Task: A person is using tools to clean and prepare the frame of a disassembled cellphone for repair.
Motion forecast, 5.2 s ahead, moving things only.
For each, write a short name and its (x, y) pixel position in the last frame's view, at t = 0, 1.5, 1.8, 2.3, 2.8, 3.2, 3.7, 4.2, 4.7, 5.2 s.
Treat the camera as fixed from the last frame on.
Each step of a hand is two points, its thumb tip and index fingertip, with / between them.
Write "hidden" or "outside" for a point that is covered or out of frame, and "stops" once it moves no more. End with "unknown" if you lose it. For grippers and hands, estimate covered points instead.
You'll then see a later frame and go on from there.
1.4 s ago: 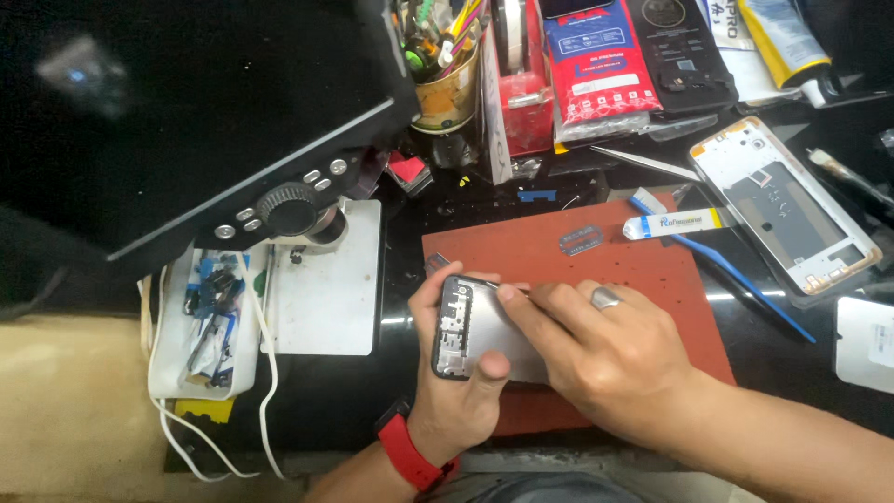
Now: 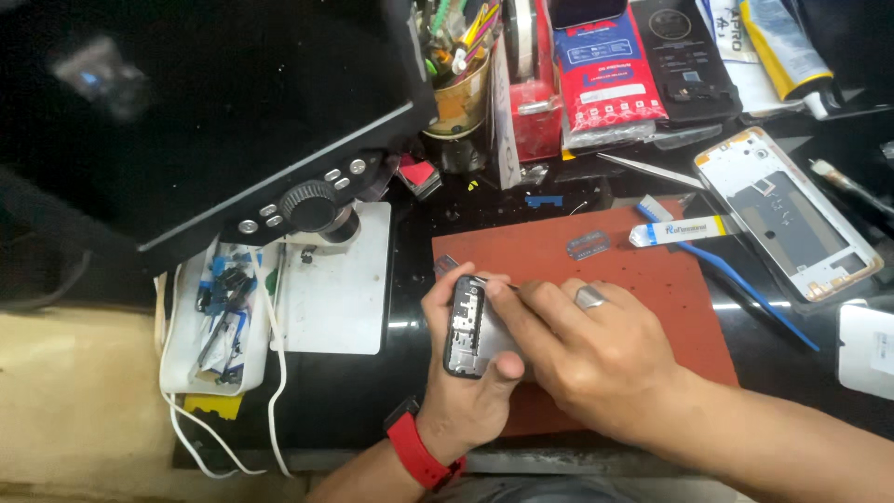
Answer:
black phone frame with silver plate: (506, 340) (516, 336) (509, 335) (510, 336) (536, 353) (533, 352) (538, 330) (543, 326) (532, 320) (527, 316)
metal tweezers: (514, 288) (492, 277) (482, 275) (480, 275) (506, 278) (507, 286) (622, 284) (581, 282) (538, 280) (524, 275)
left hand: (511, 371)/(470, 270) (525, 377)/(473, 268) (522, 366)/(476, 270) (526, 366)/(479, 271) (508, 376)/(497, 272) (502, 378)/(490, 274) (476, 369)/(475, 267) (452, 347)/(475, 266) (442, 319)/(470, 259) (446, 319)/(467, 258)
right hand: (522, 324)/(496, 283) (536, 302)/(501, 275) (515, 310)/(494, 273) (517, 315)/(494, 275) (553, 287)/(514, 273) (557, 300)/(524, 288) (640, 308)/(622, 272) (676, 318)/(707, 316) (585, 289)/(553, 271) (578, 289)/(541, 268)

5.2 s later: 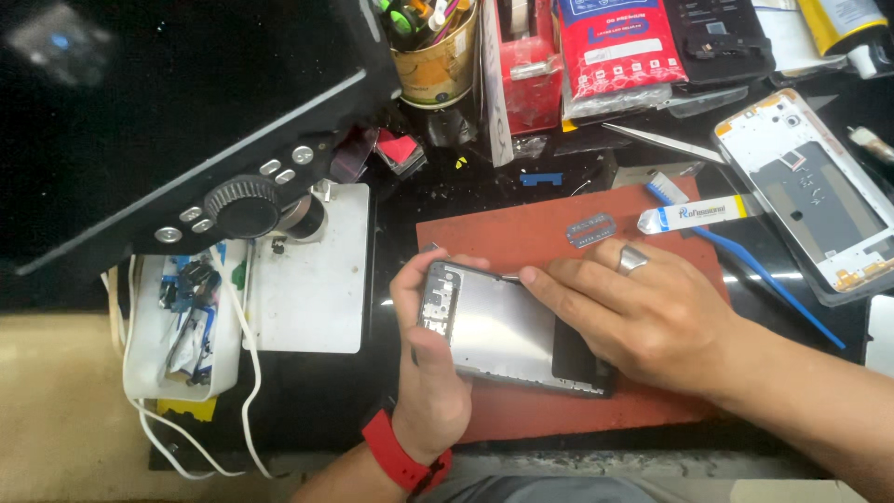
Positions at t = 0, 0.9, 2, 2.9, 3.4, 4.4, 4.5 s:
black phone frame with silver plate: (513, 331) (521, 337) (526, 335) (516, 338) (507, 337) (501, 350) (501, 350)
metal tweezers: (511, 279) (524, 256) (611, 312) (573, 290) (514, 286) stops
left hand: (415, 342)/(447, 259) (415, 337)/(450, 258) (407, 331)/(453, 255) (429, 388)/(442, 271) (424, 354)/(445, 266) (438, 389)/(452, 275) (443, 392)/(452, 273)
right hand: (573, 297)/(531, 271) (572, 273)/(535, 243) (655, 351)/(631, 324) (615, 321)/(577, 296) (580, 313)/(532, 287) (555, 339)/(511, 295) (555, 339)/(516, 297)

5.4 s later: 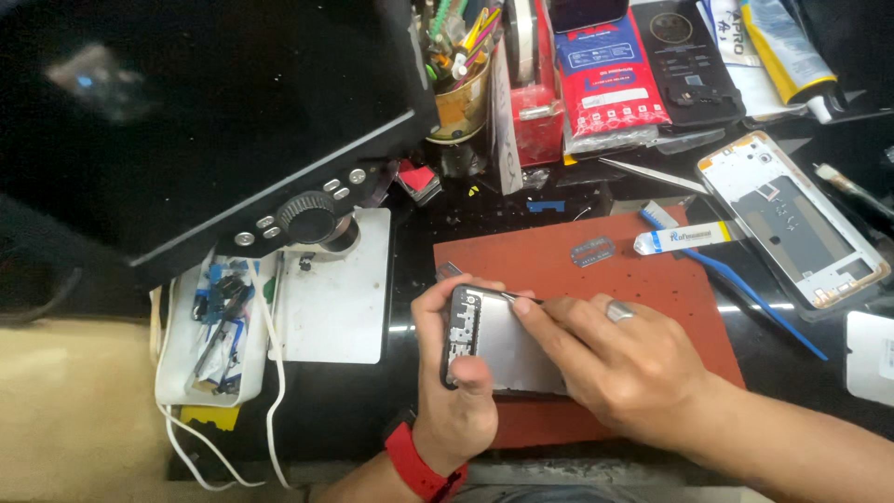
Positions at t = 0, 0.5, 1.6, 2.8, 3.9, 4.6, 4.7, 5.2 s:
black phone frame with silver plate: (521, 348) (523, 351) (545, 359) (549, 359) (548, 355) stops
metal tweezers: (525, 299) (508, 299) (504, 299) (537, 305) (533, 301) (548, 305) (533, 301) (554, 303)
left hand: (471, 377)/(474, 286) (484, 391)/(479, 291) (513, 403)/(491, 290) (520, 411)/(495, 292) (516, 402)/(492, 285) (519, 401)/(492, 289) (514, 397)/(489, 290) (512, 386)/(488, 284)
right hand: (564, 329)/(522, 300) (562, 327)/(522, 305) (540, 322)/(508, 300) (570, 342)/(529, 304) (579, 344)/(543, 301) (583, 353)/(554, 307) (564, 350)/(534, 300) (597, 341)/(557, 301)

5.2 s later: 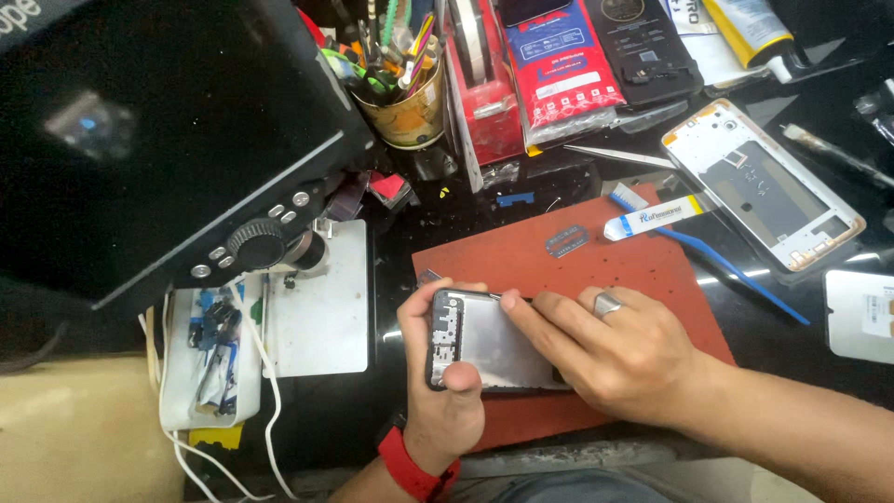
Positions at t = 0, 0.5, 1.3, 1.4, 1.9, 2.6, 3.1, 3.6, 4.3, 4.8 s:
metal tweezers: (508, 298) (497, 297) (494, 296) (493, 297) (498, 297) (487, 297) (489, 297) (503, 296) (490, 299) (488, 298)
right hand: (551, 331)/(511, 295) (536, 331)/(501, 294) (543, 330)/(504, 294) (540, 336)/(506, 295) (550, 324)/(509, 292) (524, 334)/(488, 294) (531, 331)/(499, 295) (548, 326)/(514, 298) (531, 344)/(503, 297) (532, 323)/(496, 296)

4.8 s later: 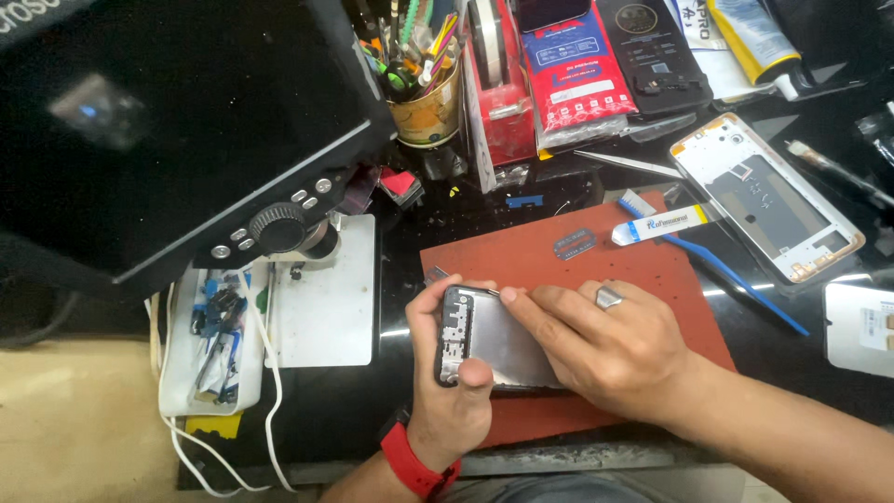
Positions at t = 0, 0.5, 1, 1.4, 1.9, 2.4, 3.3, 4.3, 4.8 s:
black phone frame with silver plate: (513, 342) (514, 342) (513, 341) (514, 345) (519, 334) (527, 328) (529, 326) (526, 325) (522, 327)
metal tweezers: (500, 293) (503, 291) (498, 291) (504, 294) (582, 270) (636, 253) (573, 299) (550, 292) (576, 280)
left hand: (477, 381)/(458, 284) (478, 379)/(459, 284) (478, 379)/(459, 281) (479, 388)/(462, 284) (459, 358)/(456, 278) (447, 322)/(460, 270) (448, 320)/(459, 270) (447, 319)/(458, 273) (443, 330)/(456, 272)
right hand: (543, 320)/(508, 291) (554, 322)/(517, 290) (542, 322)/(509, 290) (540, 321)/(515, 292) (579, 314)/(554, 276) (658, 281)/(647, 246) (624, 322)/(586, 303) (605, 314)/(562, 294) (592, 298)/(578, 268)

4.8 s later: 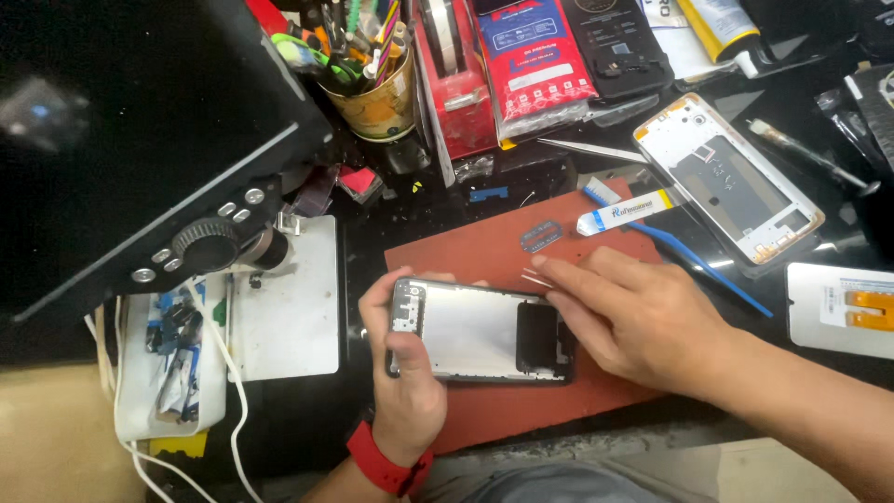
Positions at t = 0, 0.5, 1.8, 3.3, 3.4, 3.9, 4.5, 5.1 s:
black phone frame with silver plate: (482, 331) (465, 360) (459, 364) (454, 363) (455, 363) (456, 363) (458, 372) (450, 374)
metal tweezers: (539, 278) (445, 290) (480, 317) (491, 318) (491, 318) (490, 314) (432, 300) (427, 308)
left hand: (396, 341)/(415, 276) (388, 390)/(422, 278) (415, 402)/(430, 286) (418, 404)/(429, 289) (417, 401)/(428, 289) (427, 398)/(428, 286) (424, 416)/(428, 292) (401, 426)/(415, 297)
right hand: (556, 295)/(540, 266) (483, 309)/(463, 292) (489, 326)/(445, 301) (481, 317)/(446, 299) (480, 319)/(443, 298) (492, 315)/(442, 295) (474, 315)/(438, 298) (476, 326)/(437, 307)

